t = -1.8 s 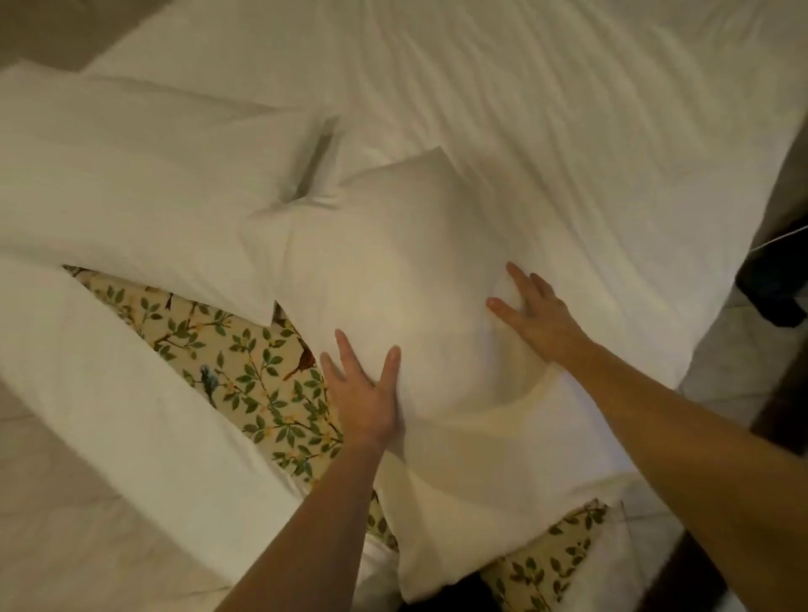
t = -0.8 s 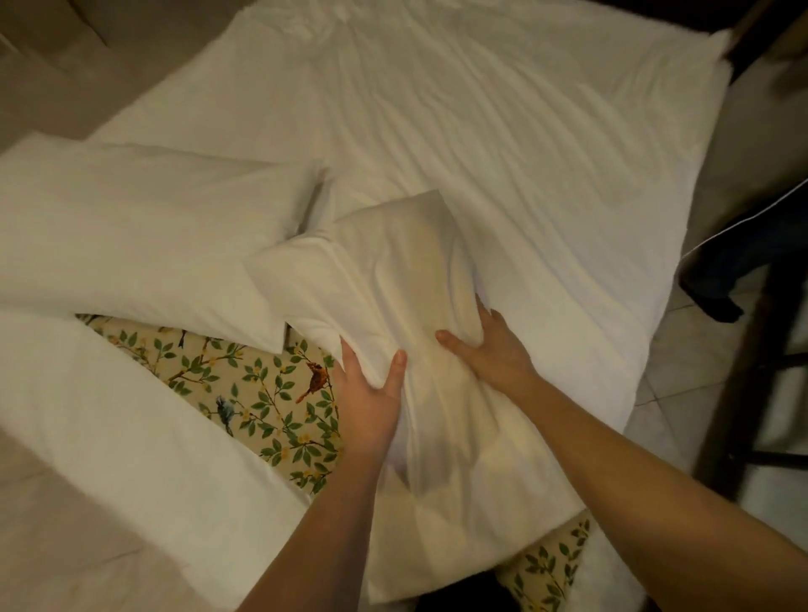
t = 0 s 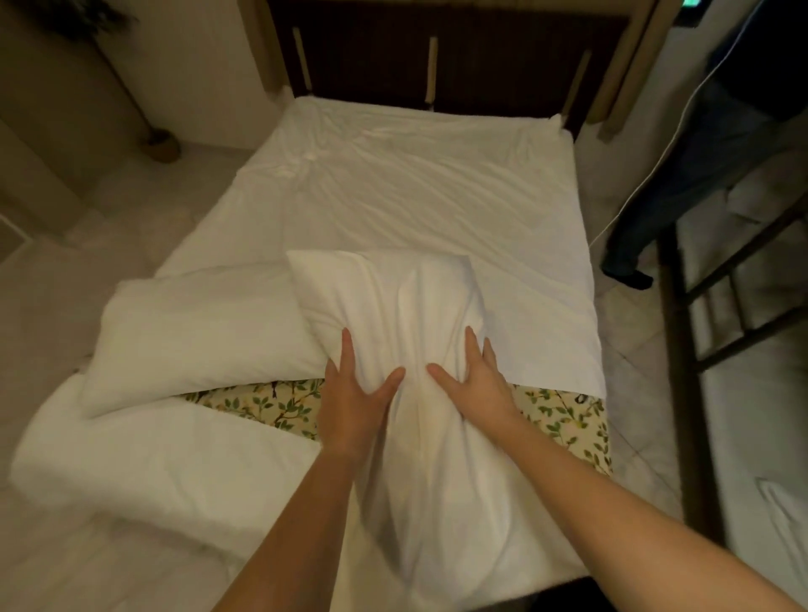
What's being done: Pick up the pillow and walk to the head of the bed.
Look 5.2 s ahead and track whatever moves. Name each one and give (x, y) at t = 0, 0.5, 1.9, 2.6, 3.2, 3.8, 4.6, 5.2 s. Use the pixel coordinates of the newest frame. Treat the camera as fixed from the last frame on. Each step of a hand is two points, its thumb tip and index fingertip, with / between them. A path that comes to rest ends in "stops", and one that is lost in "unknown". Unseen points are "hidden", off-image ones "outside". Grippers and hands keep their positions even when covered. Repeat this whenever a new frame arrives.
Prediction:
white pillow: (417, 423) (436, 540) outside outside outside outside outside (45, 84)
left hand: (403, 364)/(342, 326) (415, 479)/(329, 430) outside outside outside outside outside (42, 49)/(69, 47)
right hand: (428, 363)/(471, 326) (429, 445)/(469, 384) outside outside outside outside outside (67, 60)/(102, 68)

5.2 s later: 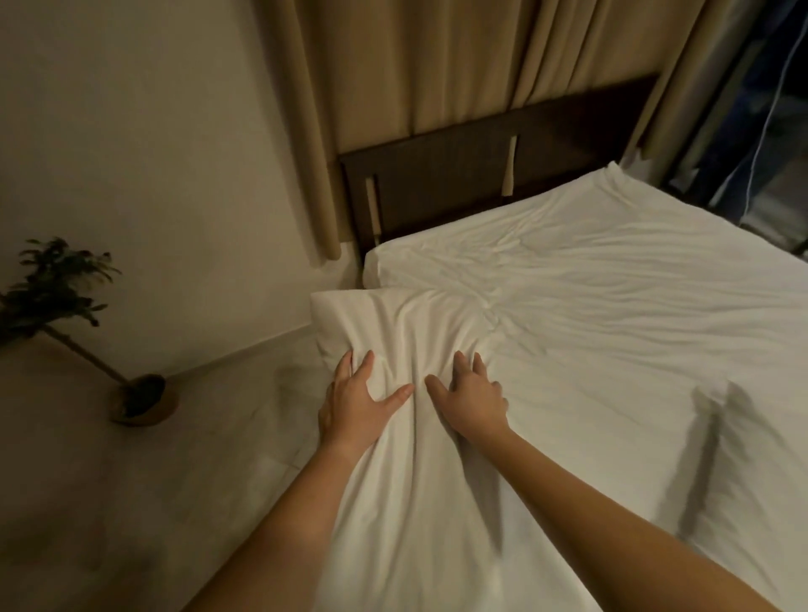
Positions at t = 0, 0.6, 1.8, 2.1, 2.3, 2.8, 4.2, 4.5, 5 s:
white pillow: (417, 442) (444, 293) (462, 198) (486, 200) (511, 210) (576, 202) (598, 175) (599, 177) (594, 193)
left hand: (416, 384)/(370, 350) (449, 232)/(421, 215) (467, 151)/(465, 144) (489, 156)/(485, 148) (516, 165)/(508, 158) (589, 156)/(576, 149) (613, 139)/(613, 133) (609, 144)/(609, 139) (597, 162)/(596, 158)
right hand: (428, 375)/(459, 351) (462, 232)/(488, 227) (481, 152)/(506, 155) (503, 159)/(525, 161) (528, 169)/(547, 175) (601, 161)/(619, 166) (624, 143)/(641, 149) (619, 148)/(636, 155) (615, 166)/(632, 171)

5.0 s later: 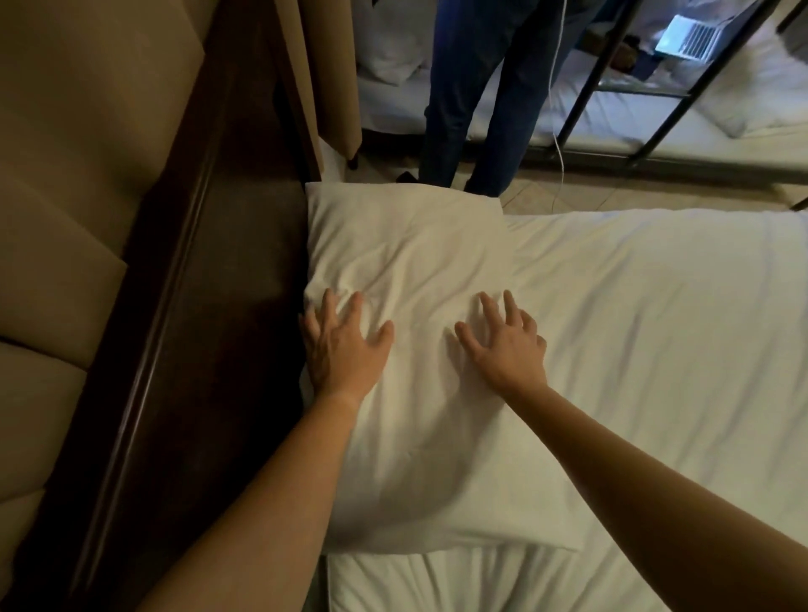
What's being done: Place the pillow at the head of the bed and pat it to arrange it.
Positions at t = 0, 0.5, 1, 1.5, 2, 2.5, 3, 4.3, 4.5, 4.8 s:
left hand: (390, 326)/(359, 297) (382, 300)/(365, 270) (390, 260)/(371, 227) (399, 279)/(386, 250) (401, 275)/(385, 252) (418, 375)/(404, 336) (384, 398)/(366, 360) (385, 431)/(370, 394) (385, 434)/(369, 396) (388, 367)/(372, 328)
right hand: (459, 323)/(482, 292) (445, 289)/(457, 260) (454, 267)/(474, 239) (433, 279)/(456, 252) (467, 295)/(498, 279) (435, 379)/(456, 336) (494, 408)/(516, 372) (475, 436)/(497, 394) (487, 442)/(506, 398) (472, 378)/(489, 335)

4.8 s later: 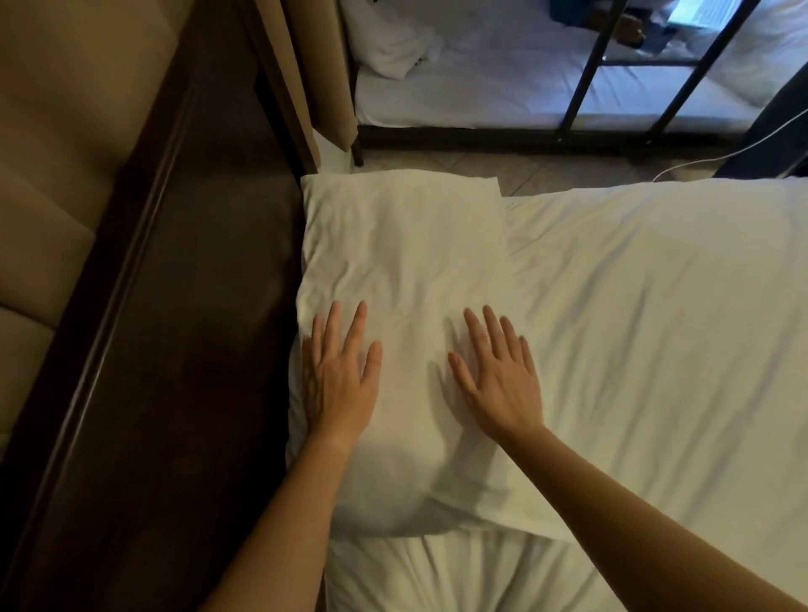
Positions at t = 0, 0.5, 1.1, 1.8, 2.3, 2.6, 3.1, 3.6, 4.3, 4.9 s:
left hand: (373, 344)/(357, 306) (375, 330)/(359, 297) (359, 334)/(343, 305) (488, 370)/(462, 326) outside/(761, 537) outside outside outside outside unknown
right hand: (457, 351)/(474, 309) (444, 334)/(461, 300) (471, 344)/(490, 312) (605, 380)/(619, 331) outside outside outside outside outside unknown

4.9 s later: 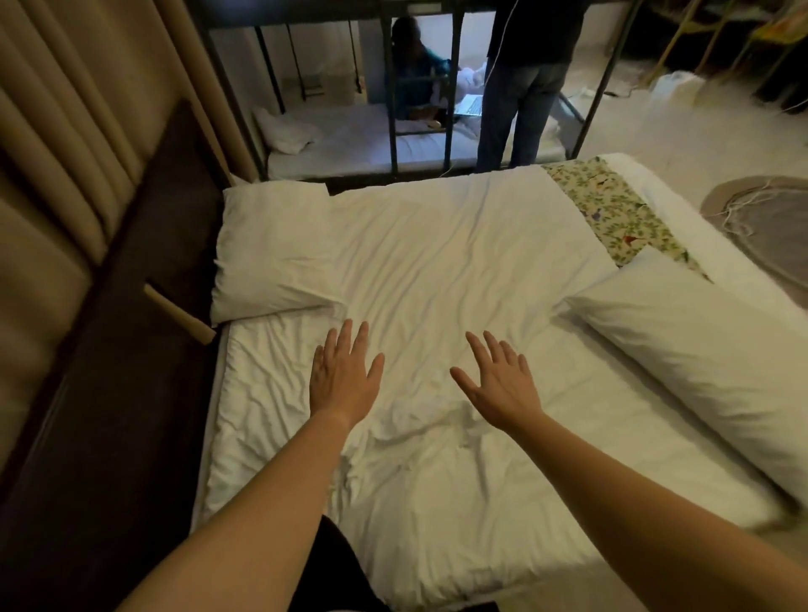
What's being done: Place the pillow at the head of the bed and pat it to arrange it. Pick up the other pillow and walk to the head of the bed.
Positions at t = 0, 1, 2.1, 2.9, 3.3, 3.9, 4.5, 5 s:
left hand: (378, 352)/(360, 321) (530, 529)/(503, 463) outside outside outside/(790, 256) outside/(780, 286) (765, 333)/(730, 323) (722, 347)/(685, 348)
right hand: (455, 365)/(472, 330) (637, 540)/(651, 471) outside outside outside outside (798, 299)/(770, 283) (760, 309)/(742, 291)

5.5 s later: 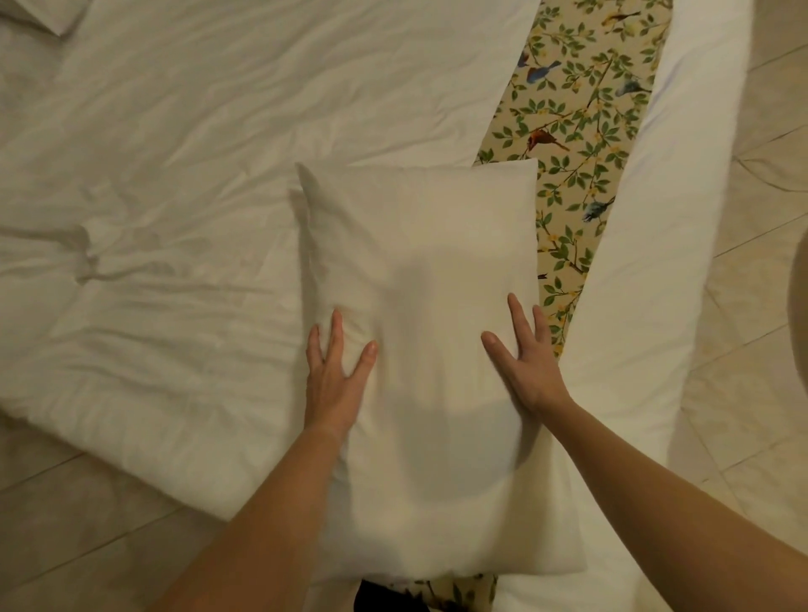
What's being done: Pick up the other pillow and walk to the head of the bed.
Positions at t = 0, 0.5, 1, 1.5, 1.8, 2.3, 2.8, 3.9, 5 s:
white pillow: (432, 366) (437, 374) (443, 413) (439, 461) (360, 477) (25, 502) outside outside outside
left hand: (375, 346)/(338, 310) (406, 343)/(359, 306) (434, 388)/(356, 315) (395, 494)/(263, 388) (183, 562)/(33, 448) outside outside outside outside
right hand: (484, 333)/(513, 293) (470, 334)/(510, 289) (490, 380)/(554, 296) (503, 476)/(583, 318) (320, 533)/(431, 331) outside outside outside outside

